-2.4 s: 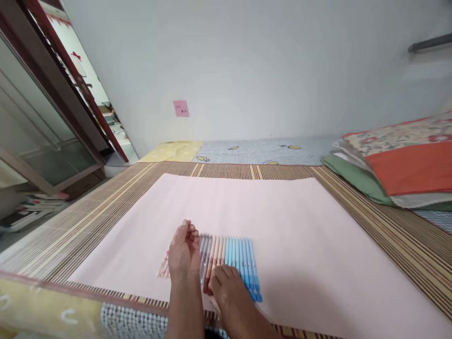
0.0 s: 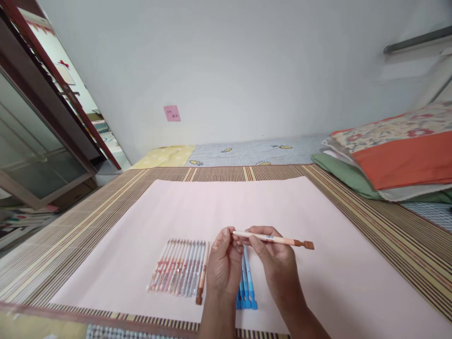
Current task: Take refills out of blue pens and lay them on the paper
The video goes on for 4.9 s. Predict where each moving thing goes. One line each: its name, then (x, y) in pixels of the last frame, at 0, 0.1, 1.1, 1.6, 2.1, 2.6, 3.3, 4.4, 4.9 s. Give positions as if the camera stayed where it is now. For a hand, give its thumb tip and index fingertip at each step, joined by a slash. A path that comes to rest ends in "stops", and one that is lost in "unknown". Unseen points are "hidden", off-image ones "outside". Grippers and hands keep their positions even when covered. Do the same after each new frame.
peach pen with brown top: (273, 239) (274, 240) (275, 243) (266, 246) (270, 242) (268, 246) (268, 249) (280, 235) (284, 233)
left hand: (230, 228)/(231, 229) (231, 227)/(231, 228) (231, 232)/(232, 230) (232, 231)/(230, 231) (229, 229)/(233, 229) (230, 230)/(233, 228) (234, 230)/(234, 228) (228, 229)/(236, 226) (211, 226)/(236, 216)
right hand: (251, 235)/(251, 232) (251, 235)/(251, 232) (251, 239)/(250, 233) (246, 240)/(244, 236) (248, 238)/(248, 235) (246, 240)/(244, 237) (248, 242)/(244, 237) (259, 229)/(260, 227) (262, 228)/(262, 226)

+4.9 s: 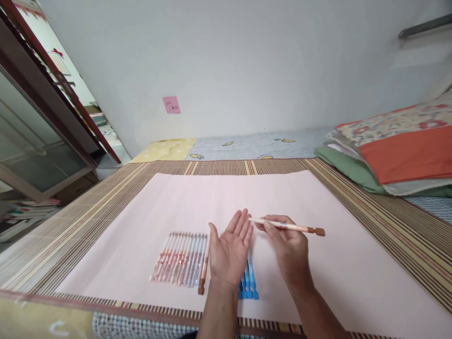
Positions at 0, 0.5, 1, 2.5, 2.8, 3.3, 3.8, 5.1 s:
peach pen with brown top: (287, 226) (288, 225) (312, 222) (339, 218) (328, 217) (310, 212) (299, 214) (294, 216)
left hand: (212, 220)/(238, 210) (215, 220)/(242, 212) (247, 226)/(272, 229) (272, 232)/(270, 234) (266, 221)/(257, 221) (259, 220)/(253, 216) (259, 221)/(251, 213) (264, 222)/(254, 214)
right hand: (265, 221)/(265, 219) (267, 221)/(267, 219) (290, 213)/(290, 213) (318, 204)/(312, 206) (308, 206)/(303, 208) (289, 208)/(285, 209) (278, 214)/(276, 214) (275, 218)/(274, 218)

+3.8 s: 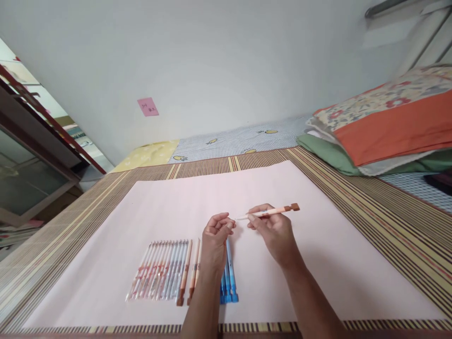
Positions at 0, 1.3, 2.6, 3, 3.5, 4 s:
peach pen with brown top: (270, 212) (266, 213) (266, 213) (256, 217) (259, 216) (261, 215)

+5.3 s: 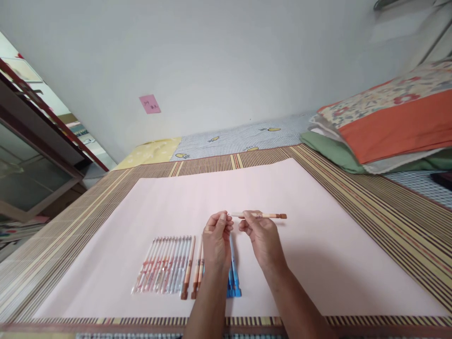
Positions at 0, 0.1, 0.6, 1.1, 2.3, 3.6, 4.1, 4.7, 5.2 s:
right hand: (244, 211)/(244, 214) (243, 211)/(242, 214) (242, 211)/(241, 215) (244, 211)/(242, 221) (241, 213)/(240, 213) (242, 212)/(241, 217) (241, 214)/(239, 220) (244, 211)/(247, 222) (243, 212)/(242, 224)

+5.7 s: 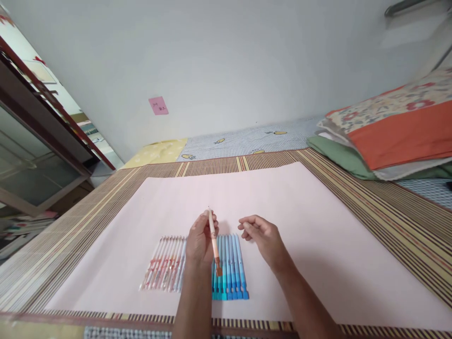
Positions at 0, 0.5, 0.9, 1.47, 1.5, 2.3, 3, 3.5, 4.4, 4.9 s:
peach pen with brown top: (214, 241) (207, 239) (203, 246) (200, 260) (200, 260) (195, 267) (195, 265) (200, 267) stops
left hand: (211, 210)/(212, 213) (201, 210)/(202, 216) (177, 213)/(181, 212) (166, 219)/(167, 217) (166, 219)/(167, 217) (169, 220)/(170, 217) (171, 219)/(172, 217) (171, 214)/(171, 221) (178, 215)/(171, 231) (182, 215)/(175, 230)
right hand: (242, 223)/(240, 224) (220, 270)/(205, 265) (213, 267)/(207, 267) (201, 291)/(195, 298) (201, 292)/(195, 299) (204, 300)/(196, 299) (199, 302)/(196, 304) (198, 301)/(196, 304) (242, 254)/(238, 239) (247, 255)/(241, 244)

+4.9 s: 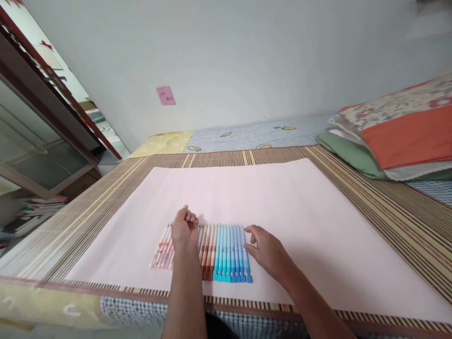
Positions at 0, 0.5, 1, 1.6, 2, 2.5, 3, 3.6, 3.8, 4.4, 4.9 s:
blue pen with blue top: (245, 252) (254, 254) (262, 243) (251, 212) (267, 212) (273, 213) (276, 213) (277, 213) (278, 211) (282, 210) (283, 210)
left hand: (190, 203)/(183, 216) (201, 202)/(193, 216) (213, 201)/(208, 213) (237, 208)/(235, 210) (255, 221)/(248, 217) (262, 220)/(261, 224) (262, 215)/(266, 225) (270, 223)/(259, 217) (260, 213)/(261, 226) (262, 214)/(260, 219) (257, 214)/(253, 220)
right hand: (250, 244)/(245, 233) (261, 239)/(251, 233) (258, 237)/(262, 241) (277, 208)/(264, 211) (267, 211)/(261, 211) (273, 210)/(265, 211) (275, 209)/(267, 211) (276, 207)/(269, 209) (277, 207)/(269, 209) (277, 206)/(271, 209) (282, 206)/(275, 205)

